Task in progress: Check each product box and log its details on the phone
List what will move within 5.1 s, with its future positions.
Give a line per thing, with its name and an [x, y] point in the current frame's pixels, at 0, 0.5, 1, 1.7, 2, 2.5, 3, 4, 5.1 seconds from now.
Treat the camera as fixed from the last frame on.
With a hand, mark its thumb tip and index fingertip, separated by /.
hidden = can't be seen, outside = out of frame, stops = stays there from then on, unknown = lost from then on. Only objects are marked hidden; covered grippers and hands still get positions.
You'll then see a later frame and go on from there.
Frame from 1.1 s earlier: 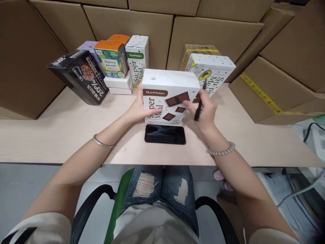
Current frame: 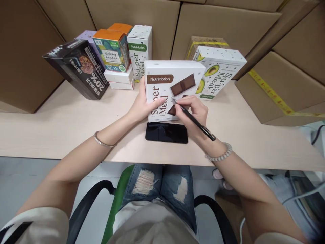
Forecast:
white chocolate Super Meal box: [172, 89] [159, 82] [160, 82] [158, 77] [159, 81] [156, 81] [171, 81] [201, 80] [223, 84]
black pen: [195, 121] [178, 122] [169, 115] stops
black smartphone: [167, 132] [167, 132] [167, 132] [172, 107] [189, 92] [185, 96] [167, 118] [161, 133] [162, 135]
left hand: [163, 103]/[154, 78] [154, 97]/[136, 68] stops
right hand: [177, 106]/[175, 107] [187, 110]/[179, 110] [176, 119]/[174, 114] [172, 125]/[177, 99] [177, 116]/[200, 84] [175, 119]/[197, 86] [170, 134]/[168, 108] [156, 144]/[154, 123] [178, 112]/[176, 106]

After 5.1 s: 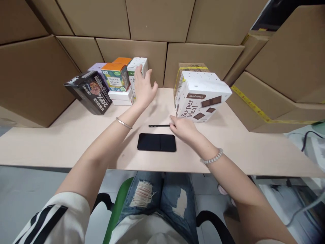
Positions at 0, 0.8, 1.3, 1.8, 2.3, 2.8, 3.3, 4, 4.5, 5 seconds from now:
black pen: [162, 125] [170, 121] [174, 123] [166, 122] [177, 119] [182, 115] [177, 119] [169, 124] [174, 124] [183, 125]
white avocado Super Meal box: [136, 72] [139, 85] [131, 104] [135, 107] [139, 110] [140, 113] [136, 115] [141, 107] [146, 113] [148, 111]
left hand: [163, 83]/[154, 73] [145, 82]/[140, 75] [149, 119]/[126, 84] [154, 121]/[152, 99] [141, 108]/[138, 91] [135, 106]/[134, 85] [138, 102]/[147, 104] [138, 104]/[151, 108] [140, 102]/[154, 108] [138, 108]/[148, 109]
right hand: [172, 123]/[170, 118] [172, 126]/[171, 123] [164, 117]/[163, 116] [151, 123]/[162, 106] [165, 113]/[164, 108] [172, 106]/[158, 109] unknown

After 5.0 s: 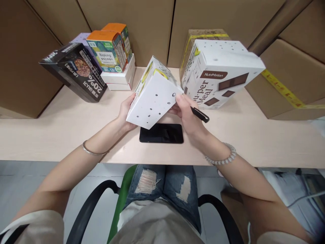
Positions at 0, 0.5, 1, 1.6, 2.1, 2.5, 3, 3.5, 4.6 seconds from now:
black pen: [198, 113] [201, 110] [217, 135] [210, 136] [181, 122] [160, 122] [157, 120] stops
black smartphone: [161, 134] [161, 134] [161, 134] [161, 134] [161, 134] [161, 134] [161, 134] [157, 132] [197, 69]
white avocado Super Meal box: [154, 93] [154, 93] [152, 92] [157, 95] [146, 89] [143, 84] [144, 85] [141, 82] [145, 85]
left hand: [137, 93]/[149, 94] [137, 93]/[149, 91] [134, 94]/[147, 92] [135, 93]/[148, 92] [130, 90]/[142, 87] [130, 88]/[141, 88] [127, 88]/[138, 87] [128, 87]/[140, 86] [128, 85]/[138, 82]
right hand: [176, 93]/[163, 92] [178, 89]/[163, 92] [193, 111]/[184, 110] [183, 102]/[183, 109] [177, 107]/[175, 108] [177, 117]/[172, 117] [167, 135]/[166, 122] [169, 142]/[164, 127] [181, 110]/[218, 59]

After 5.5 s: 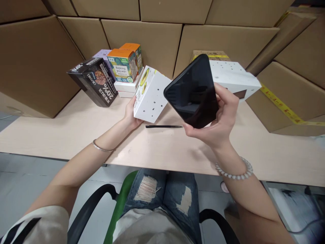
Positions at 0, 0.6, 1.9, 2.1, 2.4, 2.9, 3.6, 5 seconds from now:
black pen: [164, 126] [164, 126] [164, 126] [164, 126] [164, 126] [164, 126] [163, 126] [200, 119]
black smartphone: [193, 94] [193, 96] [158, 144] [159, 144] [159, 144] stops
white avocado Super Meal box: [151, 94] [150, 94] [158, 82] [164, 79] [171, 75] [181, 71] [183, 68] [183, 68]
small orange and teal Bioking box: [122, 66] [122, 66] [122, 66] [122, 66] [122, 66] [122, 66] [122, 66] [165, 103]
left hand: [138, 93]/[146, 90] [137, 94]/[146, 94] [144, 82]/[130, 77] unknown
right hand: [182, 122]/[208, 83] [178, 123]/[206, 83] [167, 156]/[161, 138] [168, 156]/[159, 135] [166, 157]/[158, 134] [164, 131]/[164, 126] [173, 127]/[173, 125] [179, 108]/[169, 107]

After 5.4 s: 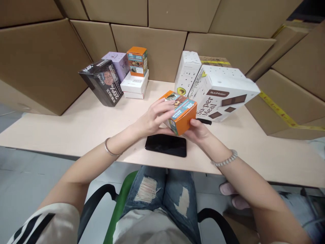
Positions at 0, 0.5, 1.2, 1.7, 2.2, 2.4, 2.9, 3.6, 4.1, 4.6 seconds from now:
black pen: [203, 121] [193, 123] [193, 120] [190, 124] [199, 120] [194, 123] [213, 128] [208, 137] [170, 131] [164, 128]
small orange and teal Bioking box: [177, 113] [171, 109] [176, 105] [168, 110] [177, 107] [174, 115] [169, 116] [170, 117] [159, 106] [159, 104]
left hand: [172, 135]/[176, 113] [171, 132]/[163, 90] [165, 129]/[170, 95] [163, 108]/[165, 105] [170, 134]/[169, 97] [168, 127]/[165, 91] [170, 117]/[167, 102] [173, 121]/[169, 106] [162, 109]/[156, 94] [160, 107]/[155, 92]
right hand: [183, 115]/[170, 110] [172, 126]/[181, 96] [175, 121]/[185, 99] [172, 128]/[188, 95] [182, 110]/[177, 104] [174, 117]/[180, 102] [199, 108]/[191, 108] [178, 119]/[180, 122] [184, 123]/[177, 122] [178, 131]/[173, 130]

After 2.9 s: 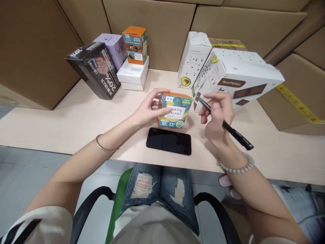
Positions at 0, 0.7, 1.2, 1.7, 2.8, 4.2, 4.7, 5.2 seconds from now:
black pen: [224, 124] [218, 134] [172, 127] [166, 123] hidden [159, 118] [159, 118] [162, 117]
black smartphone: [169, 141] [169, 141] [169, 141] [169, 141] [167, 122] [164, 134] [160, 140] [163, 139]
small orange and teal Bioking box: [175, 110] [176, 112] [162, 98] [161, 96] [160, 93] [165, 95] [187, 83] [189, 82]
left hand: [174, 111]/[170, 93] [177, 116]/[173, 98] [164, 101]/[158, 84] [162, 99]/[156, 82] [159, 98]/[152, 81] [162, 104]/[155, 79] [183, 90]/[183, 71] [167, 58]/[153, 33]
right hand: [210, 101]/[199, 100] [183, 113]/[186, 117] [189, 117]/[181, 117] [181, 126]/[176, 126] [175, 138]/[171, 112] [173, 145]/[162, 123] [170, 150]/[158, 132] [168, 128]/[167, 124]

